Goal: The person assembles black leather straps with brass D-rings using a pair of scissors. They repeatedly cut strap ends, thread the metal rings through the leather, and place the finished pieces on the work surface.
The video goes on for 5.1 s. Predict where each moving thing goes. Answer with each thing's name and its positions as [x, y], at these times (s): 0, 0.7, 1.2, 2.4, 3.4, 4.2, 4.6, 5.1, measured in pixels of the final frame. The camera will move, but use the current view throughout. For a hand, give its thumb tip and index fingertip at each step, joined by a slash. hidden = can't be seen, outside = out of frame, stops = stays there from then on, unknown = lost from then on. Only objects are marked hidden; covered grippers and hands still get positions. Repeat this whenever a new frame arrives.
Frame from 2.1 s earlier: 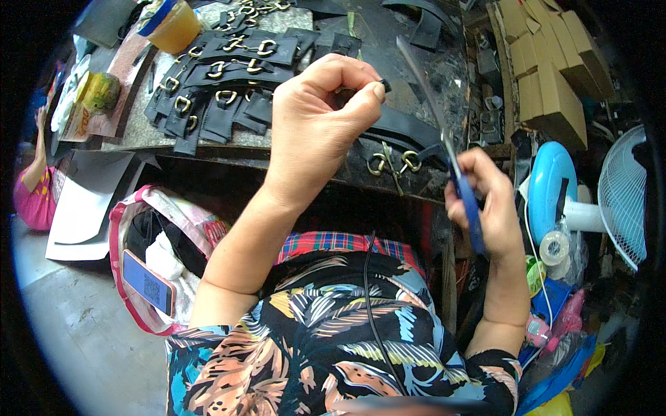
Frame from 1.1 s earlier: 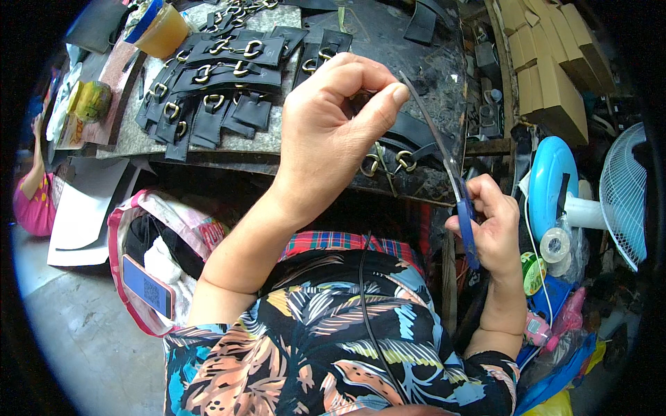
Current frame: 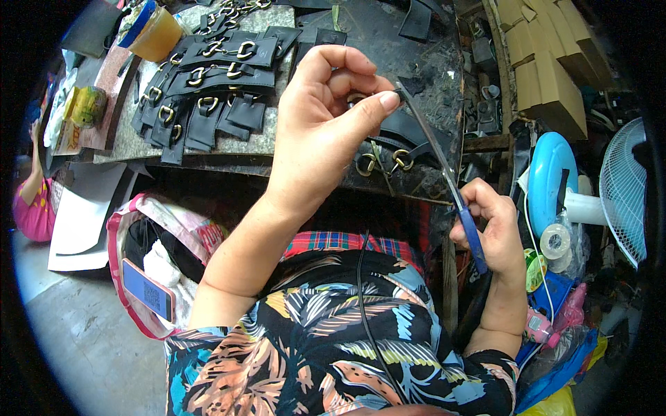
blue-handled scissors: [447, 174] [440, 82] [421, 52] [421, 52] [421, 56] [480, 198] [413, 227] [412, 227]
wide black leather strip: [406, 125] [406, 125] [406, 125] [406, 125] [398, 124] [381, 133] [382, 144] [381, 146]
brass double D-ring buckle with leather tabs: [358, 100] [322, 91] [422, 96] [387, 99] stops
left hand: [395, 98]/[368, 64] [305, 78]/[309, 35] [409, 109]/[428, 83] [348, 154]/[355, 139] [356, 123]/[343, 105] [355, 118]/[348, 108] [357, 139]/[352, 125] [358, 137]/[364, 130]
right hand: [439, 232]/[460, 212] [457, 109]/[471, 98] [430, 96]/[425, 83] [438, 161]/[439, 147] [455, 100]/[460, 83] [481, 242]/[467, 196] [442, 279]/[407, 257] [438, 276]/[412, 259]

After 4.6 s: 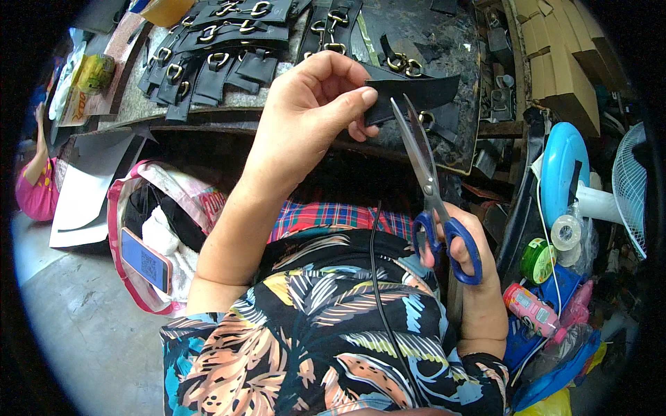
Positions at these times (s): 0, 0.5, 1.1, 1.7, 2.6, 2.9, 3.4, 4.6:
blue-handled scissors: [431, 189] [430, 189] [425, 193] [485, 174] [518, 184] [415, 222] [421, 230] [422, 218]
wide black leather strip: [401, 96] [399, 100] [393, 99] [405, 98] [406, 194] [351, 144] [354, 150] [363, 157]
left hand: [373, 96]/[368, 83] [373, 93]/[380, 89] [372, 90]/[386, 99] [345, 87]/[361, 99] [405, 205]/[411, 177] [364, 147]/[366, 137] [361, 136]/[365, 129] [369, 134]/[377, 142]
right hand: [459, 249]/[419, 230] [454, 246]/[424, 232] [430, 245]/[419, 230] [479, 244]/[451, 199] [435, 213]/[453, 187] [420, 283]/[415, 245] [416, 285]/[423, 254] [412, 270]/[422, 249]

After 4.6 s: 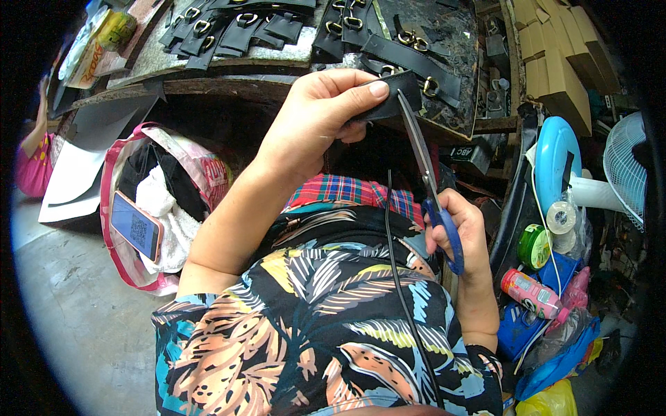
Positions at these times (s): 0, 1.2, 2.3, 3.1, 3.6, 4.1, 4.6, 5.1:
blue-handled scissors: [429, 179] [454, 41] stops
wide black leather strip: [380, 102] [359, 97] [419, 98] [402, 82] stops
brass double D-ring buckle with leather tabs: [420, 83] [420, 83] [486, 58] [410, 81] stops
left hand: [385, 86]/[390, 97] [357, 105]/[367, 78] [396, 94]/[406, 79] [376, 73]/[384, 58] [347, 81]/[359, 69] [351, 79]/[363, 58] [349, 77]/[358, 63] [347, 69]/[354, 60]
right hand: [418, 234]/[427, 217] [462, 59]/[478, 56] [490, 62]/[490, 57] [435, 93]/[434, 77] [448, 101]/[446, 91] [444, 92]/[446, 80] [453, 112]/[458, 100] [453, 112]/[456, 98]

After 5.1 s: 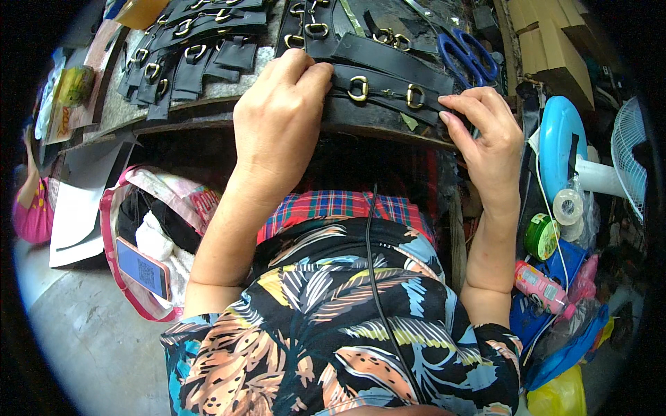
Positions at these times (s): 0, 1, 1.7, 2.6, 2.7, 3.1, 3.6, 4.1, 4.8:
wide black leather strip: [385, 88] [351, 80] [361, 107] [364, 81] [365, 79] [381, 70] [384, 60] [375, 62] [377, 66]
brass double D-ring buckle with leather tabs: [386, 93] [368, 93] [380, 85] [404, 102] [403, 97] [406, 95] [411, 88] [406, 86] [401, 84]
left hand: [319, 85]/[324, 73] [333, 89]/[318, 68] [347, 106]/[346, 87] [355, 96]/[356, 65] [359, 92]/[363, 62] [361, 88]/[375, 58] [364, 76]/[379, 49] [374, 44]/[383, 38] [362, 49]/[369, 55]
right hand: [445, 115]/[447, 100] [360, 95]/[366, 87] [374, 101]/[384, 95] [365, 98]/[373, 81] [364, 98]/[372, 78] [375, 74]/[381, 71] [372, 69]/[379, 62] [392, 57]/[400, 69] [402, 62]/[387, 65]

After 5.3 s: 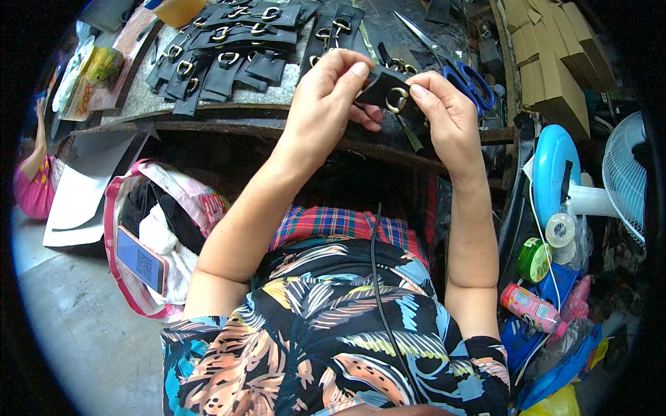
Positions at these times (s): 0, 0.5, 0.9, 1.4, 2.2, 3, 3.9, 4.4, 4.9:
wide black leather strip: [382, 87] [388, 100] [396, 104] [391, 118] [412, 126] [443, 113] [426, 114] [421, 114] [414, 112]
brass double D-ring buckle with leather tabs: [399, 100] [402, 107] [407, 114] [392, 119] [407, 123] [430, 114] [428, 153] [438, 153] hidden
left hand: [371, 69]/[375, 72] [379, 96]/[377, 96] [366, 102]/[363, 94] [353, 116]/[354, 107] [391, 133]/[404, 122] [426, 126]/[436, 106] [420, 87]/[425, 100] [407, 92]/[410, 86] [404, 111]/[408, 102]
right hand: [410, 87]/[402, 91] [391, 111]/[390, 100] [388, 111]/[396, 93] [379, 125]/[384, 104] [448, 135]/[454, 127] [453, 127]/[463, 117] [429, 117]/[432, 107] [438, 123]/[441, 113] [412, 116]/[426, 114]

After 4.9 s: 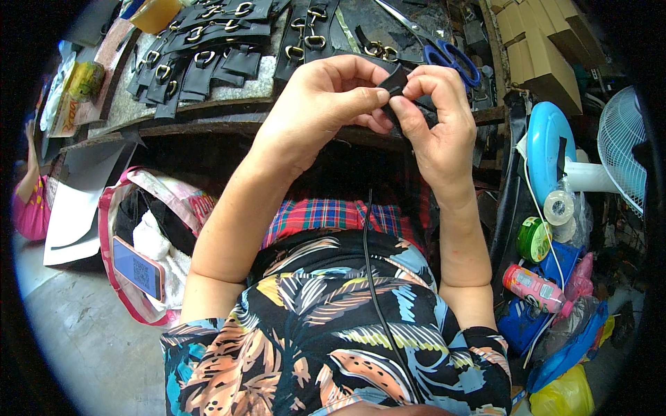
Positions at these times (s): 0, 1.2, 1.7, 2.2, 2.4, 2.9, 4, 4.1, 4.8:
wide black leather strip: [396, 94] [401, 90] [392, 79] [380, 71] [382, 70] [401, 85] [410, 101] [412, 101] [415, 93]
left hand: [385, 93]/[390, 84] [393, 107]/[390, 85] [393, 91]/[390, 73] [396, 110]/[398, 100] [396, 107]/[403, 93] [395, 89]/[398, 83] [405, 92]/[412, 86] [407, 93]/[410, 87] [407, 94]/[406, 78]
right hand: [394, 98]/[409, 94] [398, 91]/[399, 91] [406, 88]/[401, 87] [404, 86]/[409, 90] [400, 89]/[405, 88] [398, 93]/[407, 90] [410, 101]/[411, 98] [408, 102]/[410, 98] [414, 89]/[414, 89]

